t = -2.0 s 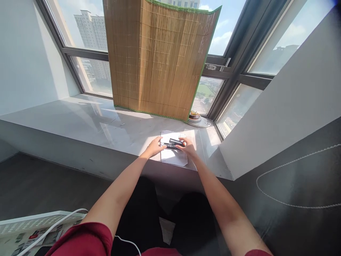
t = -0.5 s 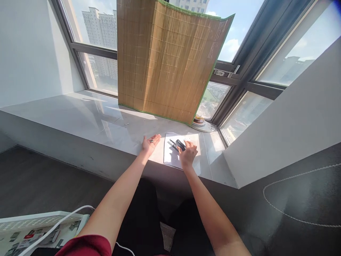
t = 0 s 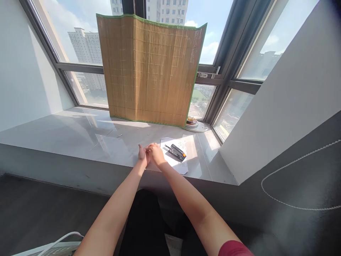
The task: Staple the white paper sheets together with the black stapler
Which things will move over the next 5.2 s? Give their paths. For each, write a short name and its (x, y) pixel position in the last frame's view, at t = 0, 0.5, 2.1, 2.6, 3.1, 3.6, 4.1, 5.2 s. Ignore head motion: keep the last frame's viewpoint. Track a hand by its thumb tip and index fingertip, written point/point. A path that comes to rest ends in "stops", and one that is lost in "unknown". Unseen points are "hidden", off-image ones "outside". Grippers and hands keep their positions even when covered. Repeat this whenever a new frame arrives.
left hand: (140, 143)/(154, 143) (145, 143)/(153, 144) (157, 151)/(159, 149) (158, 151)/(161, 146) (164, 152)/(168, 147) (167, 155)/(168, 154) (167, 155)/(169, 154) (164, 150)/(164, 149)
right hand: (148, 151)/(146, 154) (195, 144)/(195, 145) (193, 148)/(193, 151) (176, 156)/(177, 152) stops

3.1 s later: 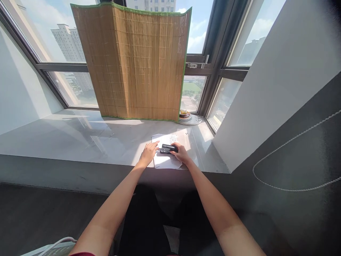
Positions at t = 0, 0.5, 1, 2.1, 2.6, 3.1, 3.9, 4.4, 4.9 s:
black stapler: (168, 149) (169, 150) (168, 149) (169, 149) (169, 149) (171, 148) (168, 152) (191, 151) (181, 150)
left hand: (157, 148)/(160, 142) (159, 151)/(161, 150) (160, 151)/(162, 150) (156, 145)/(156, 145) (160, 150)/(160, 150) (159, 150)/(159, 150) (161, 155)/(161, 152) (162, 154)/(163, 154) (156, 147)/(158, 149)
right hand: (171, 152)/(170, 148) (171, 152)/(170, 148) (171, 152)/(170, 148) (171, 151)/(171, 148) (171, 151)/(171, 148) (172, 151)/(172, 147) (169, 153)/(168, 149) (190, 152)/(191, 148) (180, 151)/(182, 149)

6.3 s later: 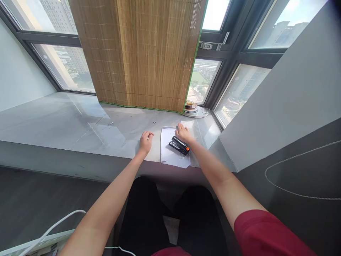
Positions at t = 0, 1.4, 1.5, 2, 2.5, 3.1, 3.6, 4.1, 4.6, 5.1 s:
black stapler: (179, 146) (198, 153) (196, 152) (192, 151) (190, 151) (190, 151) (189, 152) (202, 149) (179, 139) (176, 140)
left hand: (152, 136)/(155, 137) (182, 157)/(185, 151) (182, 158)/(186, 152) (183, 158)/(186, 152) (183, 159)/(185, 151) (184, 159)/(185, 151) (183, 159)/(185, 151) (182, 157)/(183, 147) (167, 145)/(168, 139) (164, 139)/(164, 134)
right hand: (176, 130)/(177, 124) (197, 154)/(192, 146) (196, 154)/(190, 146) (193, 153)/(186, 147) (192, 154)/(184, 147) (192, 153)/(184, 147) (192, 154)/(182, 149) (203, 151)/(203, 144) (179, 142)/(179, 137) unknown

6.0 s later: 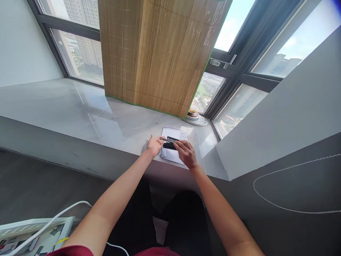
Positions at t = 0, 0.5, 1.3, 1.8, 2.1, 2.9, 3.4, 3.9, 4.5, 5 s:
black stapler: (172, 144) (177, 139) (182, 143) stops
small strip of staples: hidden (159, 141) hidden hidden (196, 135) stops
left hand: (153, 134)/(162, 134) (155, 136)/(161, 133) (162, 141)/(163, 138) (162, 140)/(163, 135) (162, 140)/(163, 135) (154, 127)/(159, 125) (158, 133)/(161, 135) (161, 139)/(168, 135) (171, 149)/(174, 149) (174, 146)/(175, 148)
right hand: (179, 147)/(172, 145) (182, 144)/(178, 140) (163, 140)/(159, 142) (196, 136)/(193, 134) (198, 137)/(195, 133) (196, 142)/(195, 142) (195, 142)/(194, 142) (180, 144)/(182, 142) (183, 144)/(184, 143) (183, 144)/(185, 143)

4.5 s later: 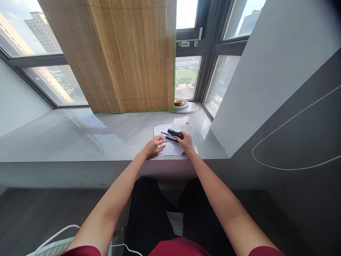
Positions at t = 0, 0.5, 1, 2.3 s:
left hand: (165, 145)/(168, 144) (166, 141)/(168, 143) (158, 135)/(162, 134) (164, 140)/(164, 140)

